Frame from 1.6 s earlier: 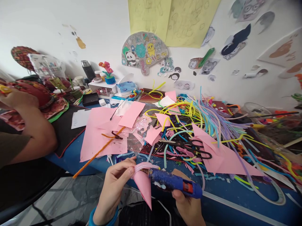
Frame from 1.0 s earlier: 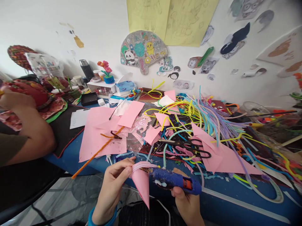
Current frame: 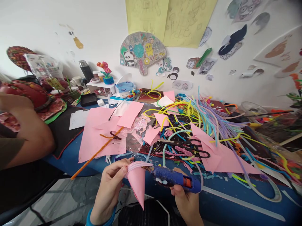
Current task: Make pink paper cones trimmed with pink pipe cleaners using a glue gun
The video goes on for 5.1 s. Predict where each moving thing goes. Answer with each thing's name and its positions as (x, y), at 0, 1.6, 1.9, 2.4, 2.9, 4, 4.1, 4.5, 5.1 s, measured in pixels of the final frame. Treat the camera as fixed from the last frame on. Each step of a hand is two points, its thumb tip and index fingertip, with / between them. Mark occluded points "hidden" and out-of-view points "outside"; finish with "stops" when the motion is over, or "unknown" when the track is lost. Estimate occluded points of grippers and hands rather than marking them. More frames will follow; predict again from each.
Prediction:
pink paper cone with pipe cleaner trim: (137, 182) (108, 172) (134, 159) (147, 163) (150, 166) (155, 177) (155, 177) (157, 181) (157, 185)
blue hot glue gun: (173, 179) (135, 139) (137, 139) (137, 143) stops
left hand: (129, 165)/(131, 169) (100, 161)/(103, 160) (121, 155)/(122, 154) (136, 162)/(139, 164) (139, 167)/(143, 169) (143, 169)/(146, 173) (143, 169)/(146, 173) (146, 169)/(148, 176) (151, 168)/(153, 169)
right hand: (174, 182)/(169, 186) (142, 147)/(141, 137) (143, 146)/(142, 136) (160, 161)/(158, 160) (159, 166)/(159, 170) (163, 165)/(159, 163) (163, 165)/(159, 164) (164, 168)/(160, 165) (164, 170)/(163, 174)

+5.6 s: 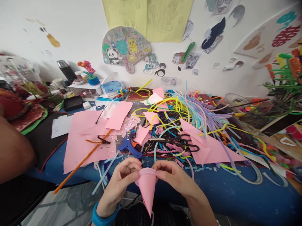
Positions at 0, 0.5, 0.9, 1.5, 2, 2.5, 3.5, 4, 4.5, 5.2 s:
pink paper cone with pipe cleaner trim: (147, 188) (145, 172) (144, 171) (144, 162) (140, 159) (139, 161) (148, 164) (146, 164) (149, 163) (154, 167)
left hand: (140, 173)/(141, 166) (137, 172)/(139, 154) (135, 168)/(138, 155) (149, 175)/(142, 161) (142, 169)/(138, 160) (139, 170)/(138, 162) (144, 173)/(139, 155) (137, 171)/(133, 161) (139, 168)/(136, 158) (143, 169)/(142, 163)
right hand: (154, 174)/(154, 177) (153, 169)/(152, 174) (153, 172)/(152, 179) (149, 169)/(145, 174) (143, 169)/(140, 172) (147, 171)/(144, 171) (154, 172)/(148, 171) (166, 164)/(156, 162) (170, 168)/(168, 150) (164, 172)/(166, 155)

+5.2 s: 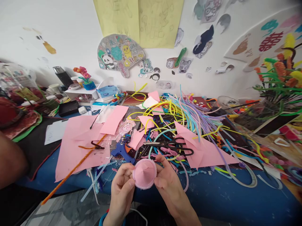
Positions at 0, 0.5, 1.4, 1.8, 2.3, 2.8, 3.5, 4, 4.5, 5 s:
pink paper cone with pipe cleaner trim: (144, 173) (146, 174) (147, 175) (148, 176) (148, 176) (152, 175) (159, 184) (159, 187) (159, 188) (153, 185)
left hand: (133, 176)/(133, 169) (135, 177)/(135, 169) (134, 180)/(137, 170) (131, 188)/(138, 169) (138, 182)/(137, 174) (134, 181)/(134, 179) (93, 162)/(88, 156) (134, 180)/(137, 175) (139, 174)/(141, 185) (134, 171)/(140, 180)
right hand: (153, 179)/(157, 160) (152, 181)/(158, 164) (156, 175)/(160, 164) (156, 175)/(160, 164) (155, 176)/(160, 166) (160, 172)/(159, 165) (162, 178)/(164, 172) (160, 182)/(165, 173) (160, 184)/(165, 173) (157, 183)/(162, 173)

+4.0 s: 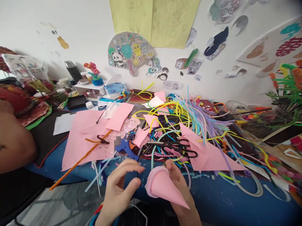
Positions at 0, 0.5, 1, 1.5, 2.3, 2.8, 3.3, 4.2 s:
pink paper cone with pipe cleaner trim: (163, 185) (163, 186) (157, 182) (154, 182) (161, 190) (157, 200) (152, 197) (156, 196)
left hand: (139, 175)/(143, 171) (145, 171)/(146, 181) (140, 167)/(145, 176) (133, 168)/(141, 175) (144, 176)/(143, 185) (148, 186)/(150, 190) unknown
right hand: (165, 180)/(169, 172) (165, 182)/(169, 172) (161, 181)/(167, 172) (159, 183)/(164, 174) (168, 176)/(164, 169) (152, 188)/(150, 189) (155, 188)/(155, 193) (168, 178)/(164, 181)

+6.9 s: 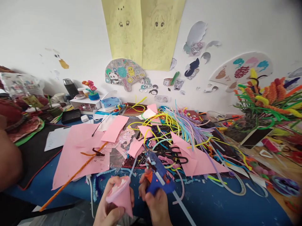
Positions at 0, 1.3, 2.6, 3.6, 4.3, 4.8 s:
pink paper cone with pipe cleaner trim: (122, 196) (129, 169) (131, 167) stops
blue hot glue gun: (158, 172) (160, 189) (157, 185) stops
left hand: (127, 200)/(122, 181) (135, 172)/(138, 176) (136, 169)/(140, 174) (136, 167)/(140, 167) (134, 167)/(136, 179) (132, 168)/(138, 178)
right hand: (146, 190)/(144, 176) (158, 200)/(152, 204) (154, 191)/(149, 198) (152, 193)/(144, 194) (152, 192)/(147, 190) (154, 190)/(149, 191)

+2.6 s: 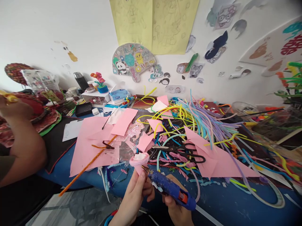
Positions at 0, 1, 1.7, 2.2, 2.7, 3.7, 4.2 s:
left hand: (145, 169)/(150, 172) (146, 166)/(150, 164) (143, 166)/(145, 178) (141, 166)/(147, 177) (139, 167)/(143, 186) (134, 167)/(141, 180) (132, 168)/(134, 180)
right hand: (166, 196)/(160, 200) (164, 197)/(155, 195) (164, 196)/(158, 191) (166, 195)/(160, 192) (167, 192)/(161, 191) (167, 193)/(164, 193) (164, 194)/(161, 194)

